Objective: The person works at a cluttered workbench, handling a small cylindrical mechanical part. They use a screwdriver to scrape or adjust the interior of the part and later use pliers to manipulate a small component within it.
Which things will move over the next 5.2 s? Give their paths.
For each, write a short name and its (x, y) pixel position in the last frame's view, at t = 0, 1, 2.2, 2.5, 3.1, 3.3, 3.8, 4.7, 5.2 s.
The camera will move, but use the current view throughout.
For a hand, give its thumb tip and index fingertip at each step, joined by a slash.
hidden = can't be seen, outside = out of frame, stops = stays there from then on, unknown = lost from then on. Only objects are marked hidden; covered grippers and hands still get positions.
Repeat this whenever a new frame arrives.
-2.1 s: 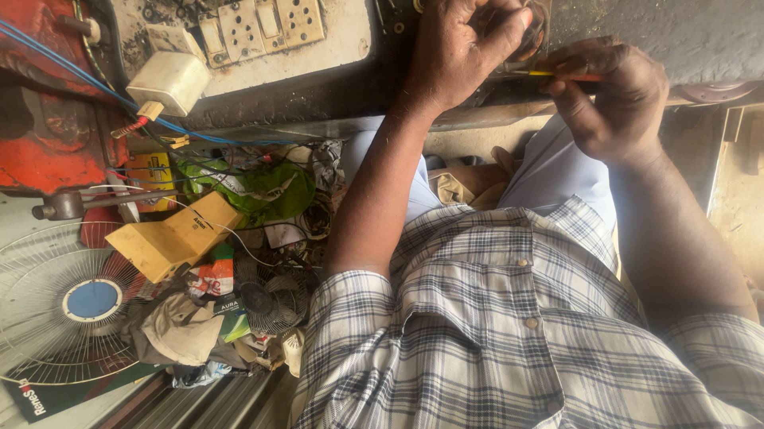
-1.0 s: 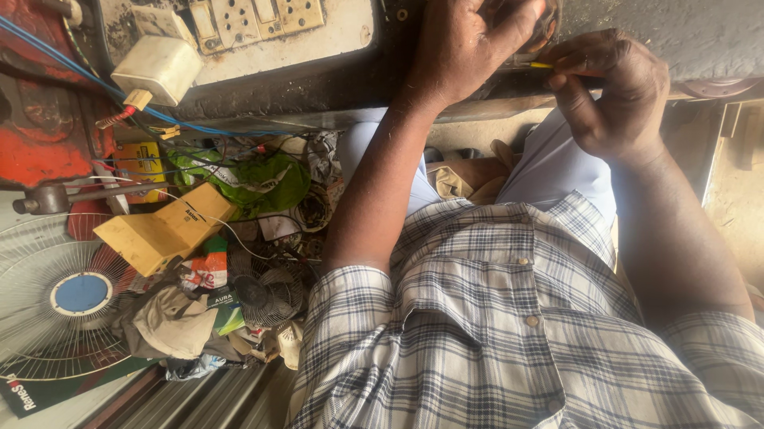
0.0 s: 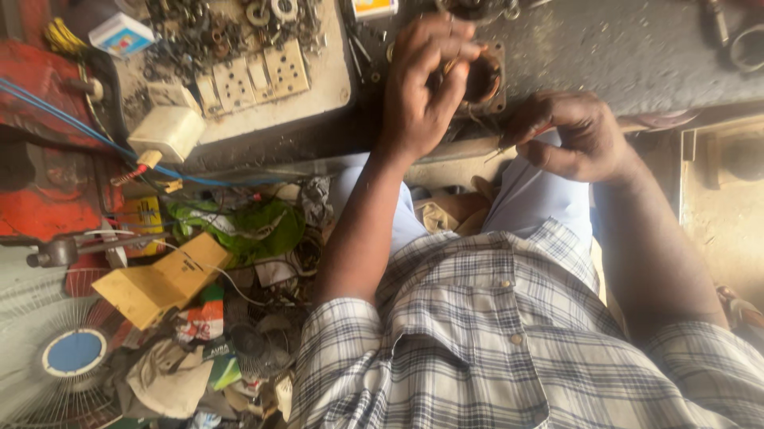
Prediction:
small red and yellow screwdriver: (506, 145) (528, 115) (520, 93) (529, 99) (521, 95) (514, 95) (509, 99) (511, 100) (517, 146)
left hand: (465, 63)/(470, 55) (485, 18)/(482, 17) (454, 29)/(445, 40) (453, 26)/(445, 38) (454, 25)/(448, 35) (456, 24)/(448, 32) (465, 28)/(456, 33) (462, 116)/(479, 90) (488, 115)/(482, 102)
right hand: (526, 149)/(523, 145) (527, 129)/(523, 118) (516, 96)/(534, 63) (522, 100)/(544, 76) (508, 92)/(524, 80) (499, 95)/(518, 76) (510, 93)/(516, 74) (513, 92)/(509, 69) (520, 145)/(514, 125)

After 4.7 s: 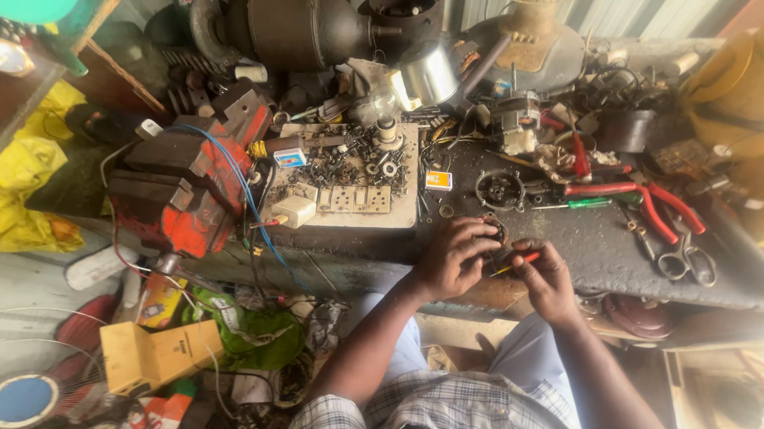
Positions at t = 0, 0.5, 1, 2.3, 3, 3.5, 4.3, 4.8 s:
small red and yellow screwdriver: (514, 263) (516, 298) (514, 256) hidden hidden (544, 279) stops
left hand: (482, 261)/(495, 245) (499, 264)/(496, 255) (498, 231)/(489, 225) (492, 215)/(492, 210) stops
right hand: (516, 258)/(514, 244) (519, 298)/(515, 283) (516, 260)/(518, 247) (483, 269)/(515, 226) (550, 245)/(548, 234) (558, 247)/(545, 242) stops

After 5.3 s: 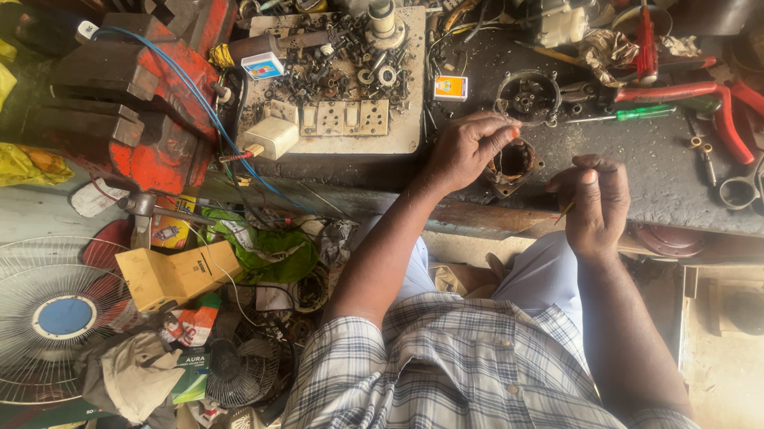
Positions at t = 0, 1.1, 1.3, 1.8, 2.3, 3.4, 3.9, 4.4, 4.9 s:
small red and yellow screwdriver: (567, 207) (567, 195) (562, 191) (558, 189) (558, 190) (547, 153) (549, 154) (547, 156) (542, 158)
left hand: (514, 131)/(516, 126) (516, 132)/(519, 126) (517, 134)/(519, 127) (518, 139)/(518, 131) (524, 153)/(528, 142) (520, 142)/(527, 127) (519, 148)/(521, 128) (517, 146)/(515, 128) (501, 190)/(495, 168)
right hand: (592, 172)/(579, 165) (579, 179)/(577, 170) (570, 179)/(575, 171) (561, 182)/(573, 169) (563, 185)/(574, 173) (515, 162)/(531, 116) (519, 169)/(525, 118) stops

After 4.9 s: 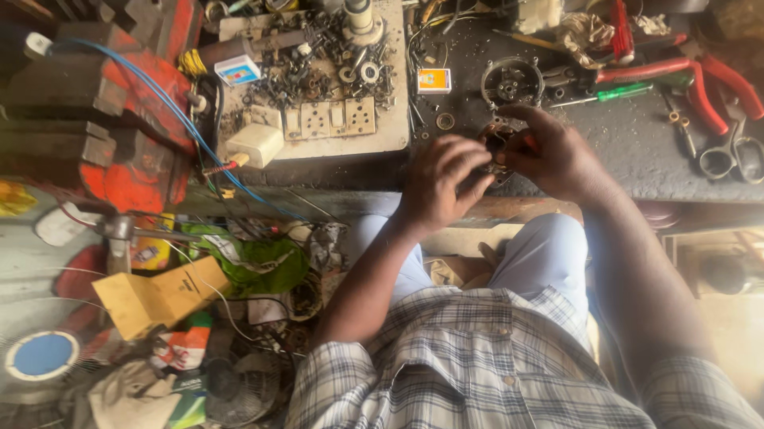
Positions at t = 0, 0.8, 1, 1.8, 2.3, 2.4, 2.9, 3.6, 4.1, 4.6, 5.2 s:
small red and yellow screwdriver: (529, 142) (532, 144) (529, 143) (532, 142) (533, 142) (535, 143) (525, 143) (510, 138) (511, 141) (522, 152) (534, 151)
right hand: (504, 159)/(506, 107) (505, 159)/(508, 107) (503, 160)/(507, 110) (505, 161)/(510, 109) (507, 160)/(512, 107) (507, 159)/(514, 107) (502, 159)/(505, 104) (493, 151)/(483, 108) (494, 154)/(483, 119) (503, 157)/(496, 128) (508, 161)/(509, 129)

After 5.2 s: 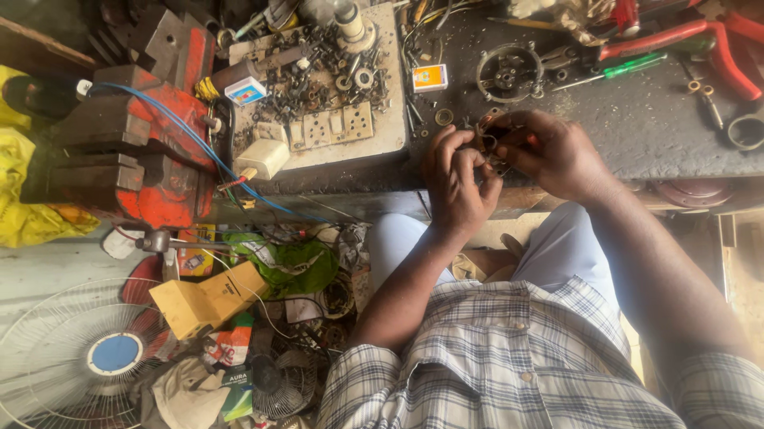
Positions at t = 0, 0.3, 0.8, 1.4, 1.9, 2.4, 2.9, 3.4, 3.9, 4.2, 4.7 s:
small motor stator with copper windings: (493, 139) (500, 137) (501, 137) (506, 136) (508, 134) (510, 133) (509, 135) (507, 135) (506, 135) (502, 137) (495, 136)
thin pale binding string: hidden hidden hidden hidden hidden hidden (493, 163) (483, 160) (480, 166) (463, 164) (455, 171)
left hand: (486, 165)/(476, 159) (490, 165)/(482, 155) (495, 171)/(485, 161) (496, 164)/(488, 162) (484, 167)/(479, 167) (499, 166)/(489, 164) (487, 173)/(481, 153) (471, 165)/(468, 151) (461, 186)/(462, 175) (428, 172)/(425, 167) (426, 188)/(423, 182)
right hand: (504, 152)/(502, 119) (507, 153)/(504, 120) (509, 151)/(508, 118) (509, 152)/(508, 120) (508, 154)/(508, 118) (508, 151)/(507, 117) (507, 154)/(509, 117) (509, 153)/(508, 120) (509, 154)/(507, 122) (503, 156)/(503, 130) (488, 167)/(496, 152)

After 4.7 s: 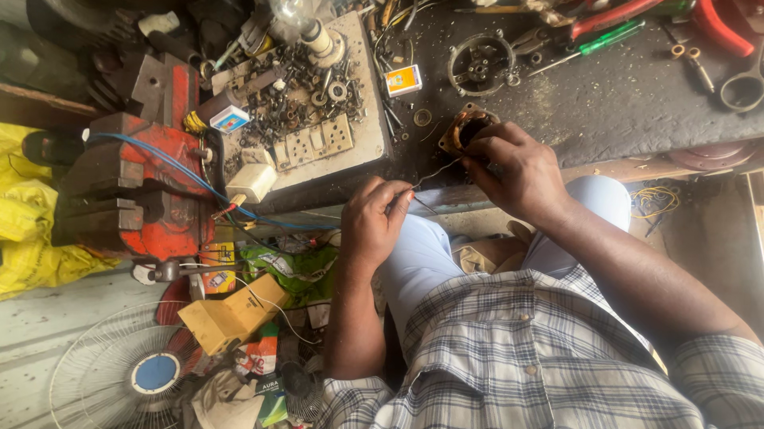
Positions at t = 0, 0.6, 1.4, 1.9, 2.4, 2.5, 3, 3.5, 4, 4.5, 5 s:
red-handled cutting pliers: (725, 20) (725, 20) (725, 20) (725, 20) (725, 20) outside outside outside (596, 153) (504, 202) (502, 197)
thin pale binding string: (437, 172) (454, 137) (458, 121) hidden hidden hidden hidden hidden hidden hidden hidden
left hand: (411, 192)/(407, 186) (432, 106)/(432, 107) (444, 76)/(439, 77) (457, 90)/(469, 84) (462, 97)/(462, 97) (464, 97)/(463, 99) (467, 103)/(467, 105) (464, 103)/(458, 106) stops
right hand: (470, 164)/(475, 148) (475, 167)/(480, 157) (476, 162)/(482, 145) (548, 113)/(558, 65) (659, 29)/outside (655, 26)/outside (674, 6)/outside outside (604, 162)/(575, 132) (507, 213)/(478, 195) (512, 200)/(488, 214)

